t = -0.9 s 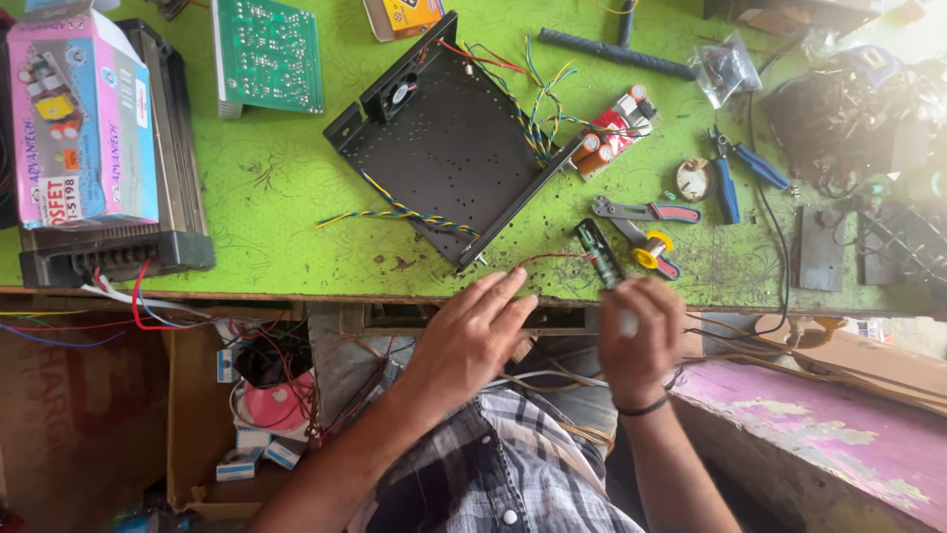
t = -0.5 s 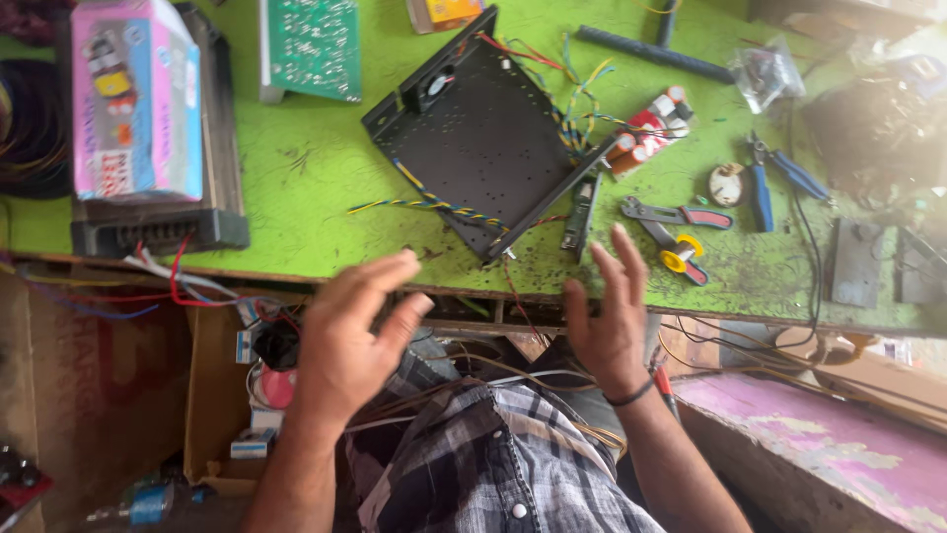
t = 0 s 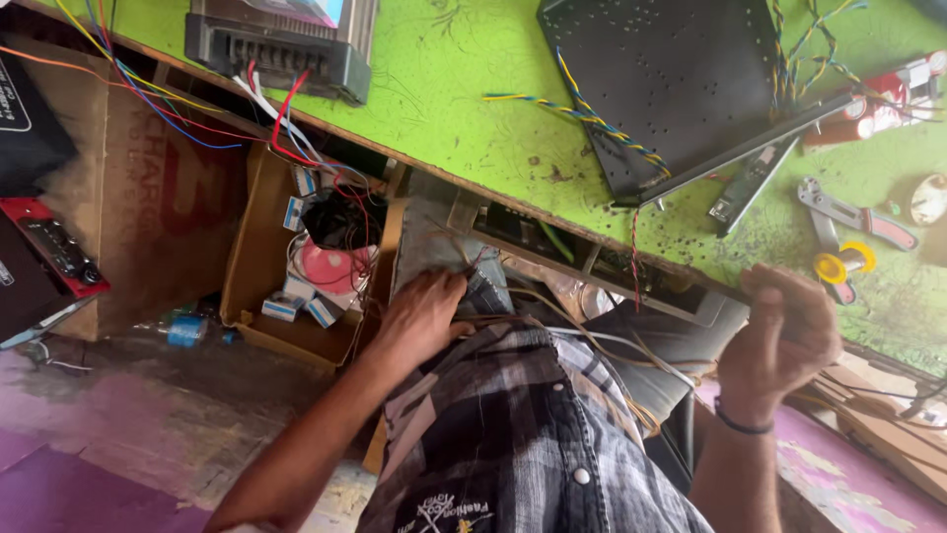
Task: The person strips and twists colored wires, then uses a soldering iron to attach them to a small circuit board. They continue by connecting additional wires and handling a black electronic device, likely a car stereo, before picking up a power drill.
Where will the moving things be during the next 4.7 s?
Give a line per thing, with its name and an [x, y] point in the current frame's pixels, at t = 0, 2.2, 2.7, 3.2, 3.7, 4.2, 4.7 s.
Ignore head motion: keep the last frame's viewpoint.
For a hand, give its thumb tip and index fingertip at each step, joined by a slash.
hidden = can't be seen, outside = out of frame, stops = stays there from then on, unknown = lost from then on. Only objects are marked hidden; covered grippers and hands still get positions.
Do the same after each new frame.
bunch of colored wires: [141, 86] [98, 303] [62, 309] [116, 414] [196, 429] [439, 378] [571, 296]
left hand: [473, 319]/[457, 285] [170, 290]/[223, 302] [145, 300]/[203, 308] [174, 450]/[204, 463] [235, 469]/[238, 476] [510, 390]/[533, 378] [509, 283]/[530, 264]
right hand: [769, 284]/[761, 276] outside outside outside outside [495, 185]/[458, 61] [644, 344]/[623, 322]

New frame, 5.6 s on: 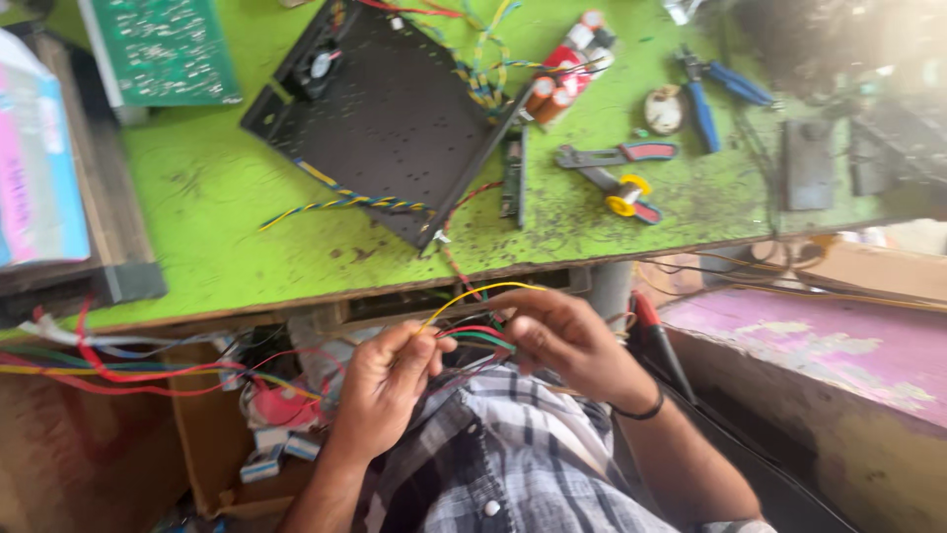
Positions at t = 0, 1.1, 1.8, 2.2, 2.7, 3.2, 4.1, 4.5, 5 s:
bunch of colored wires: [466, 314] [445, 371] [465, 338] [438, 323] [457, 312] [447, 318] [430, 324] [416, 337] [429, 340]
left hand: [431, 338]/[450, 349] [408, 343]/[399, 321] [471, 353]/[459, 320] [428, 339]/[435, 326] [461, 346]/[459, 334] [450, 341]/[449, 330] [417, 334]/[415, 299] [417, 340]/[413, 304] [411, 332]/[409, 307]
right hand: [522, 326]/[498, 304] [522, 363]/[513, 357] [495, 336]/[482, 331] [591, 321]/[572, 307] [466, 333]/[458, 323] [469, 331]/[460, 319] [448, 347]/[432, 334] [434, 361]/[419, 357] [442, 354]/[423, 350]

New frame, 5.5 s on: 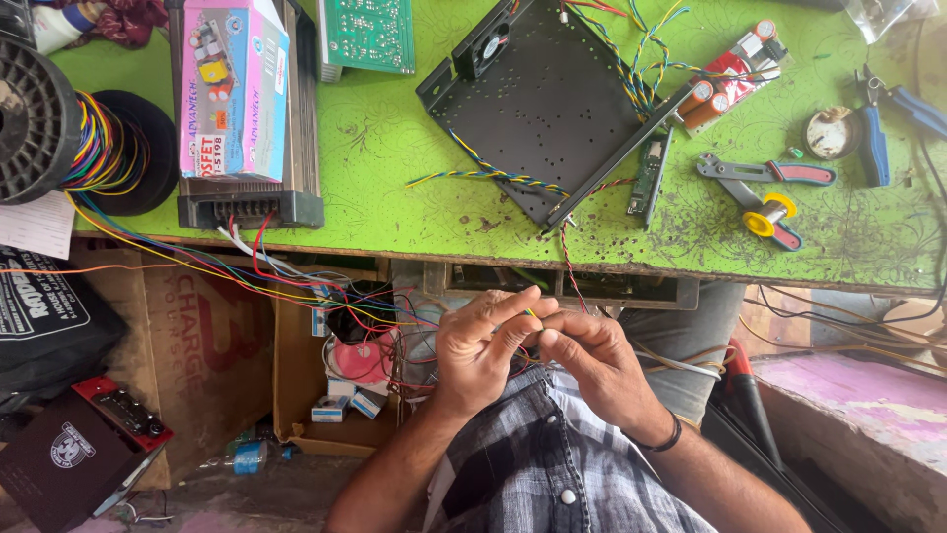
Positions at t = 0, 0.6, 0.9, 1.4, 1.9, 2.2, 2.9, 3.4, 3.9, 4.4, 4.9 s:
bunch of colored wires: [534, 317] [533, 311] [533, 313] [536, 316] [535, 323] [547, 342] [577, 197] [572, 202] [576, 169] [584, 184] [594, 257]
blue-handled wire cutters: [886, 116] [886, 116] [886, 116] [886, 116] [886, 116] [886, 116] [886, 116] [886, 116] [886, 116] [725, 226] [583, 322]
left hand: [535, 321]/[538, 295] [536, 321]/[538, 288] [529, 314]/[530, 285] [530, 315]/[532, 291] [530, 304]/[531, 293] [554, 319]/[554, 312] [550, 221]/[548, 202] [526, 235]/[536, 218] [513, 236]/[530, 227] [529, 250]/[547, 233] [537, 307]/[568, 286]
right hand: [547, 337]/[529, 339] [547, 338]/[531, 315] [547, 336]/[530, 328] [549, 337]/[531, 336] [540, 347]/[520, 337] [537, 366]/[523, 359] [608, 175]/[609, 177] [610, 182]/[607, 176] [882, 151]/outside outside/[945, 98] [573, 341]/[571, 300]

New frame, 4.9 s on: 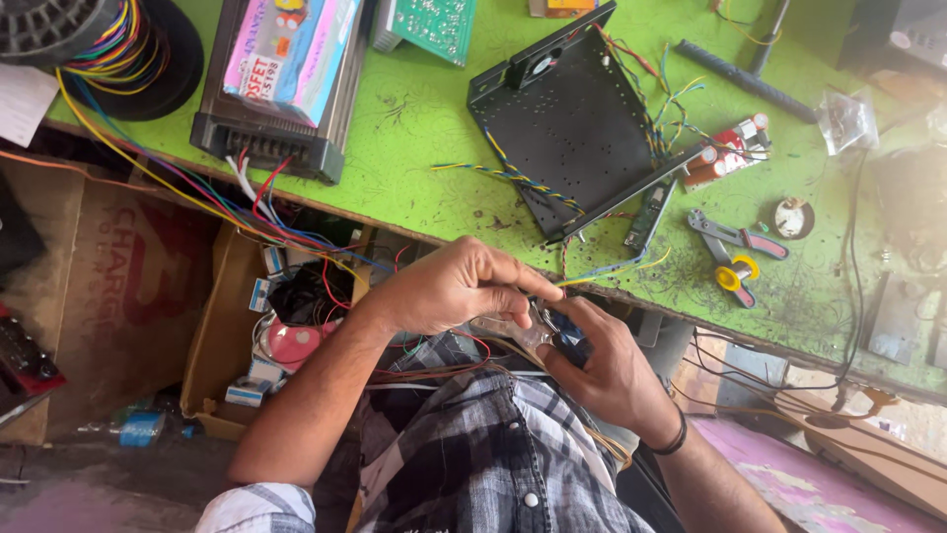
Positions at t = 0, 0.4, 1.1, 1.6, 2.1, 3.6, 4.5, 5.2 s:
bunch of colored wires: [584, 277] [584, 289] [579, 304] [601, 94] [583, 140] [519, 370] [528, 313] [534, 323]
blue-handled wire cutters: [562, 335] [553, 338] [549, 345] [817, 274] [787, 267] [820, 262] stops
wire stripper with red and grey handles: [727, 246] [727, 246] [727, 246] [727, 246] [727, 246] [727, 246] [723, 248] [855, 297]
left hand: [522, 313]/[554, 299] [519, 324]/[552, 309] [517, 331]/[553, 315] [578, 149]/[585, 130] [560, 115]/[558, 99] [553, 351]/[564, 348] [527, 320]/[527, 324] [530, 328]/[531, 327]
right hand: [544, 352]/[550, 314] [534, 356]/[549, 324] [534, 361]/[540, 331] [788, 266]/[822, 262] [758, 262]/[808, 258] [706, 292]/[759, 273] [703, 288]/[728, 276] [835, 326]/[813, 318]

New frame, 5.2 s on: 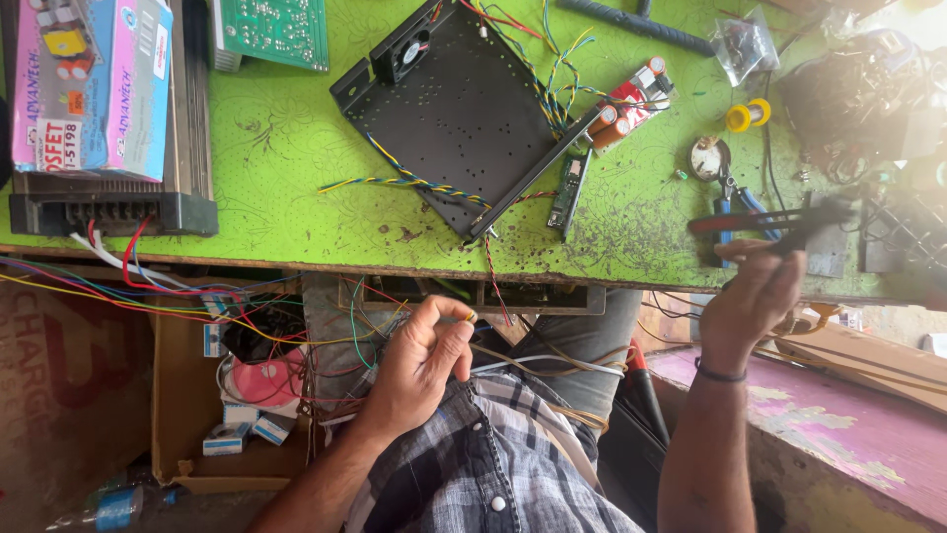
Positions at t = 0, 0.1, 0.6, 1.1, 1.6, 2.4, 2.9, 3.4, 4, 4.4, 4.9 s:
bunch of colored wires: [473, 321] [476, 315] [496, 322] [490, 338] [494, 341] [498, 334] [489, 330] [488, 331] [486, 329] [485, 309] [480, 301]
wire stripper with red and grey handles: [777, 228] [727, 240] [602, 362] [530, 352] [531, 361] [538, 311] [522, 347] [518, 352] [516, 352] [532, 300] [520, 323]
left hand: [469, 329]/[472, 326] [473, 325]/[473, 323] [499, 330]/[497, 324] [500, 347]/[498, 331] [500, 349]/[498, 333] [499, 345]/[502, 328] [490, 337]/[493, 332] [491, 338]/[490, 335] [488, 335]/[484, 334] [485, 317]/[491, 314] [476, 308]/[489, 303]
right hand: [767, 255]/[746, 251] [734, 269]/[718, 274] [584, 407]/[568, 412] [523, 371]/[529, 323] [528, 378]/[531, 347] [510, 343]/[510, 340] [511, 364]/[519, 323] [512, 372]/[516, 342] [516, 373]/[528, 365] [510, 326]/[505, 320] [503, 335]/[513, 303]

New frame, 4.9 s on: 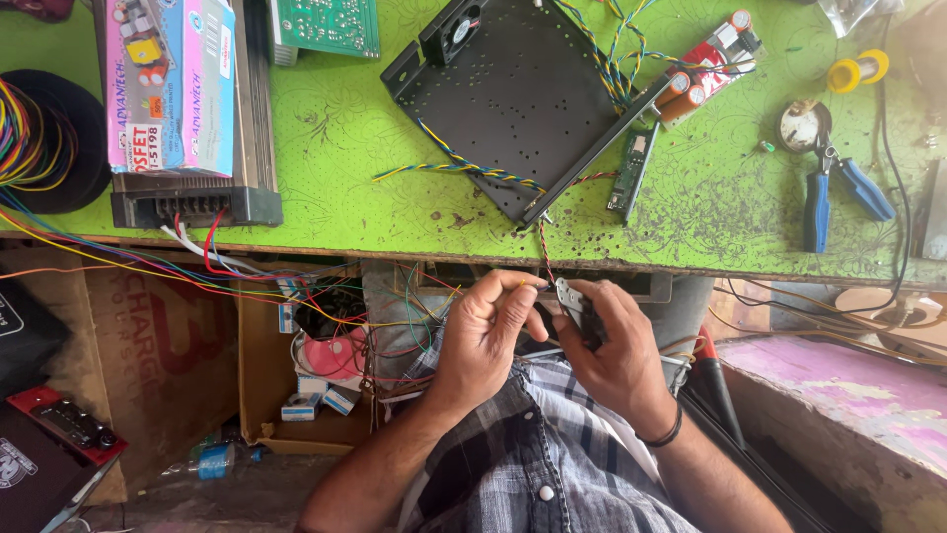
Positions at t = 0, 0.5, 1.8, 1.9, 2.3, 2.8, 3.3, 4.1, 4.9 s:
bunch of colored wires: [536, 286] [537, 289] [545, 307] [532, 311] [533, 294] [560, 305] [552, 304] stops
wire stripper with red and grey handles: [577, 309] [569, 315] [608, 322] [686, 300] [722, 206] [735, 214] stops
small round flux tin: [803, 126] [803, 126] [803, 126] [803, 126] [803, 126] [803, 126] [803, 126] [657, 277] [597, 317]
left hand: [532, 293]/[545, 287] [536, 297]/[546, 293] [541, 319]/[551, 324] [531, 313]/[541, 319] [535, 301]/[550, 304] [559, 312]/[561, 314] [549, 314]/[557, 308] [547, 313]/[553, 315] [544, 313]/[550, 312]
right hand: [559, 321]/[570, 287] [558, 331]/[564, 295] [593, 362]/[590, 350] [661, 324]/[655, 311] [690, 219]/[741, 183] [576, 319]/[574, 309] [693, 240]/[699, 233] [641, 303]/[691, 237] [580, 339]/[619, 294]

